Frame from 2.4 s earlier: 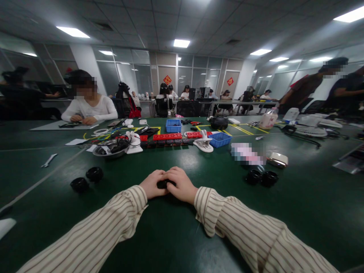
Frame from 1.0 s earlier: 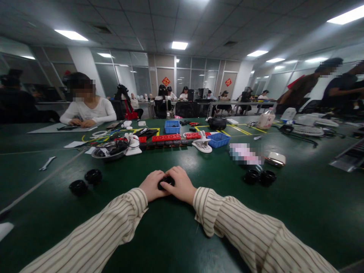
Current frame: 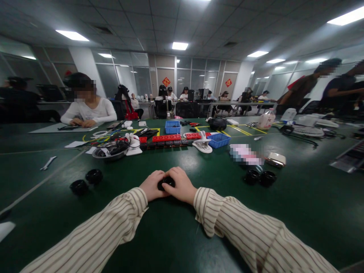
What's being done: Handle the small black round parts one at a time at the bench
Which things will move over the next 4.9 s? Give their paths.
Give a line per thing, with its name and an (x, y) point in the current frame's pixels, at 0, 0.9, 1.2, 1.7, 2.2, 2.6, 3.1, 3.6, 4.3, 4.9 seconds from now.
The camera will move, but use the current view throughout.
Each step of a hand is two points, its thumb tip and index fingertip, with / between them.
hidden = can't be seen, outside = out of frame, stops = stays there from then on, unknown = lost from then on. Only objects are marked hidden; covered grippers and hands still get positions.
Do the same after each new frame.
black round ring nut: (169, 182) (169, 182) (166, 184) (169, 182) (166, 185) (168, 182) (177, 169) (182, 171) (184, 168) (184, 168)
black round threaded body: (161, 186) (161, 186) (161, 186) (162, 188) (161, 186) (162, 185) (163, 179) (165, 178) (211, 198) (265, 194)
left hand: (168, 192)/(169, 180) (169, 192)/(168, 180) (166, 192)/(169, 183) (170, 196)/(170, 180) (168, 194)/(170, 183) (168, 193)/(170, 181) (169, 184)/(164, 177) (169, 190)/(161, 168) unknown
right hand: (164, 185)/(165, 179) (162, 186)/(166, 179) (166, 187)/(162, 183) (163, 185)/(165, 176) (167, 186)/(161, 183) (160, 189)/(163, 176) (174, 172)/(175, 166) (173, 173)/(175, 165) (208, 200)/(203, 194) (259, 193)/(265, 188)

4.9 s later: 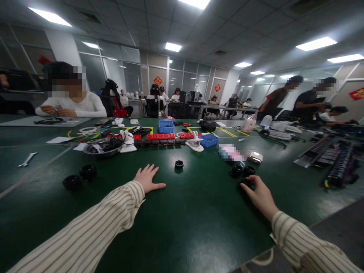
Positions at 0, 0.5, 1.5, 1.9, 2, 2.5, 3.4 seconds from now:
black round ring nut: (179, 165) (179, 165) (173, 169) (198, 169) (213, 169) (267, 169) (245, 176)
right hand: (242, 183)/(246, 179) (243, 178)/(250, 170) (175, 169)/(170, 166) (209, 202)/(198, 196) (228, 211)/(218, 203) (271, 165)/(272, 165) (238, 178)/(241, 173)

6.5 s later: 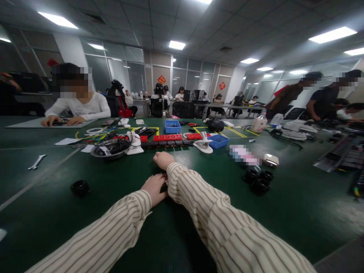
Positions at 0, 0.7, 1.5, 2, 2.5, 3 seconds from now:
black round fitting with ring nut: (163, 187) (168, 196) (168, 182) (163, 186) (169, 182) (163, 188)
left hand: (170, 188)/(170, 181) (176, 205)/(175, 187) (169, 189)/(169, 183) (167, 191)/(172, 184) (171, 192)/(172, 180) (168, 195)/(172, 184)
right hand: (153, 161)/(156, 158) (169, 191)/(170, 190) (163, 182)/(169, 178) (168, 189)/(166, 189) (163, 185)/(168, 176) (172, 192)/(169, 195)

